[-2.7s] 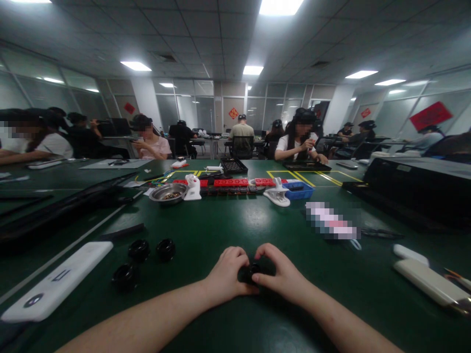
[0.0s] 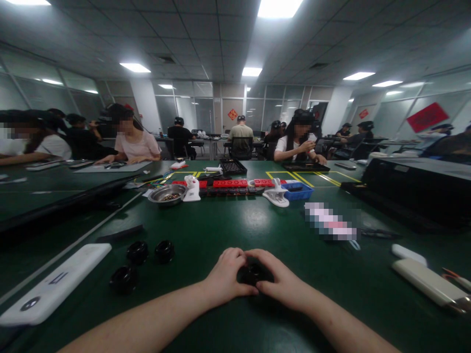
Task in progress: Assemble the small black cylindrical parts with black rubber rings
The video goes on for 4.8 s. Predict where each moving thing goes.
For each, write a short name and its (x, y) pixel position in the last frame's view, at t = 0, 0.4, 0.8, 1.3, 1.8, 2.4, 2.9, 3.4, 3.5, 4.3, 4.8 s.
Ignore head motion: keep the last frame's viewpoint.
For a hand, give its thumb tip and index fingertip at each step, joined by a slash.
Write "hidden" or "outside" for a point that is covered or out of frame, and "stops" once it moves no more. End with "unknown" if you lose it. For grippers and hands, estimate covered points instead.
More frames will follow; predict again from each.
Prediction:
right hand: (259, 285)/(245, 256) (260, 279)/(248, 265) (258, 277)/(251, 267) (258, 282)/(250, 268) (257, 278)/(253, 266) (261, 282)/(248, 268) (261, 282)/(247, 266) (259, 284)/(246, 263) (257, 284)/(248, 257) (257, 278)/(254, 267) (255, 278)/(254, 264)

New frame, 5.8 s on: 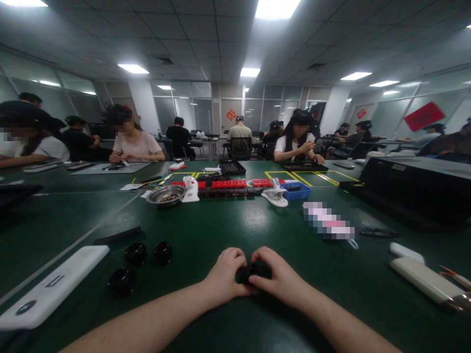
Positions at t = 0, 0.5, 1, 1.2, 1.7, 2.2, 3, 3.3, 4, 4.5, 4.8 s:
left hand: (254, 295)/(247, 273) (254, 294)/(247, 273) (255, 293)/(248, 271) (254, 294)/(247, 273) (255, 294)/(246, 273) (254, 296)/(247, 273) (254, 292)/(248, 270) (253, 293)/(246, 273) (254, 294)/(247, 272) (255, 299)/(254, 264) (255, 294)/(254, 268)
right hand: (255, 279)/(251, 266) (254, 278)/(252, 265) (255, 281)/(248, 269) (257, 286)/(248, 250) (257, 283)/(247, 253) (254, 279)/(248, 249) (262, 288)/(246, 251) (254, 278)/(252, 251) (257, 278)/(249, 252) (252, 277)/(254, 263) (264, 285)/(242, 258)

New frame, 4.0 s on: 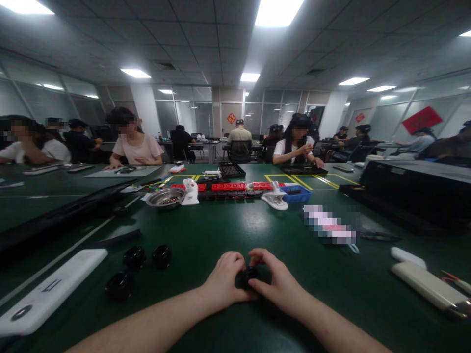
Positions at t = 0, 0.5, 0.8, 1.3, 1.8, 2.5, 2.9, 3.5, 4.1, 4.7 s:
left hand: (254, 299)/(247, 276) (254, 305)/(253, 269) (255, 299)/(254, 273) (255, 294)/(255, 271) (252, 296)/(246, 275) (254, 298)/(249, 279) (254, 297)/(253, 271) (252, 300)/(257, 270) (256, 302)/(254, 266) (255, 300)/(252, 272)
right hand: (257, 283)/(248, 256) (252, 282)/(254, 267) (263, 290)/(241, 262) (252, 289)/(246, 269) (249, 291)/(244, 271) (254, 289)/(251, 269) (255, 292)/(243, 266) (260, 286)/(244, 269) (259, 285)/(245, 259) (253, 287)/(240, 272)

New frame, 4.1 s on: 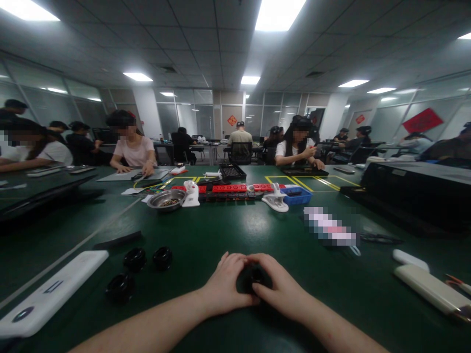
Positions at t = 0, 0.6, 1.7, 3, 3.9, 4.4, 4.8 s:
left hand: (257, 304)/(255, 268) (256, 303)/(253, 274) (253, 297)/(253, 279) (250, 292)/(252, 275) (253, 292)/(249, 279) (255, 299)/(245, 273) (251, 296)/(253, 274)
right hand: (259, 287)/(245, 260) (254, 289)/(241, 274) (259, 287)/(246, 273) (258, 284)/(244, 272) (253, 282)/(251, 264) (255, 282)/(250, 263) (256, 281)/(245, 268)

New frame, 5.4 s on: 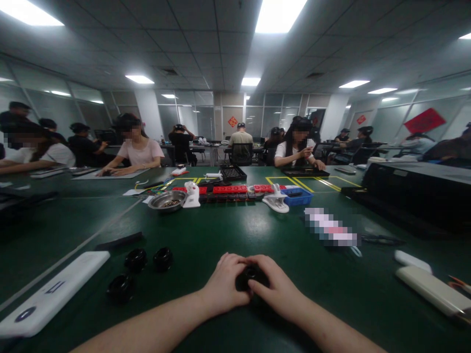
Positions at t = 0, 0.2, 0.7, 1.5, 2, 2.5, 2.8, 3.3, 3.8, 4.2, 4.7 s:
black cylindrical part with ring: (251, 278) (251, 277) (252, 277) (251, 277) (252, 276) (251, 279) (250, 278) (251, 277) (245, 275) (209, 261) (160, 290)
left hand: (251, 295)/(254, 272) (253, 294)/(247, 273) (253, 296)/(250, 274) (253, 294)/(247, 276) (254, 293)/(249, 275) (255, 298)/(250, 271) (248, 293)/(252, 274) (250, 292)/(245, 276) (252, 290)/(242, 274) (220, 271)/(208, 265) (171, 295)/(157, 293)
right hand: (254, 284)/(245, 264) (251, 282)/(251, 269) (250, 285)/(249, 262) (252, 282)/(252, 270) (253, 279)/(251, 263) (253, 285)/(243, 269) (254, 281)/(248, 270) (252, 283)/(250, 269) (257, 270)/(254, 250) (259, 271)/(255, 251) (256, 279)/(249, 270)

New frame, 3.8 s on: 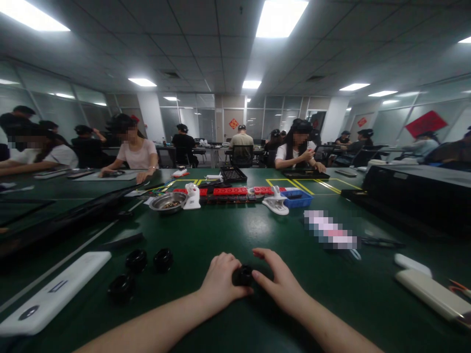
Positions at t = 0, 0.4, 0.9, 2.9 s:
black cylindrical part with ring: (244, 277) (208, 262) (159, 291) (231, 235)
black cylindrical part with ring: (163, 260) (163, 260) (163, 260) (233, 222)
black cylindrical part with ring: (136, 261) (136, 261) (136, 261) (227, 222)
black cylindrical part with ring: (121, 288) (121, 288) (121, 288) (228, 229)
left hand: (251, 292)/(241, 276) (219, 272)/(207, 266) (170, 296)/(157, 294) (227, 215)/(225, 213)
right hand: (255, 272)/(252, 252) (257, 273)/(253, 253) (254, 281)/(248, 272) (236, 217)/(238, 214)

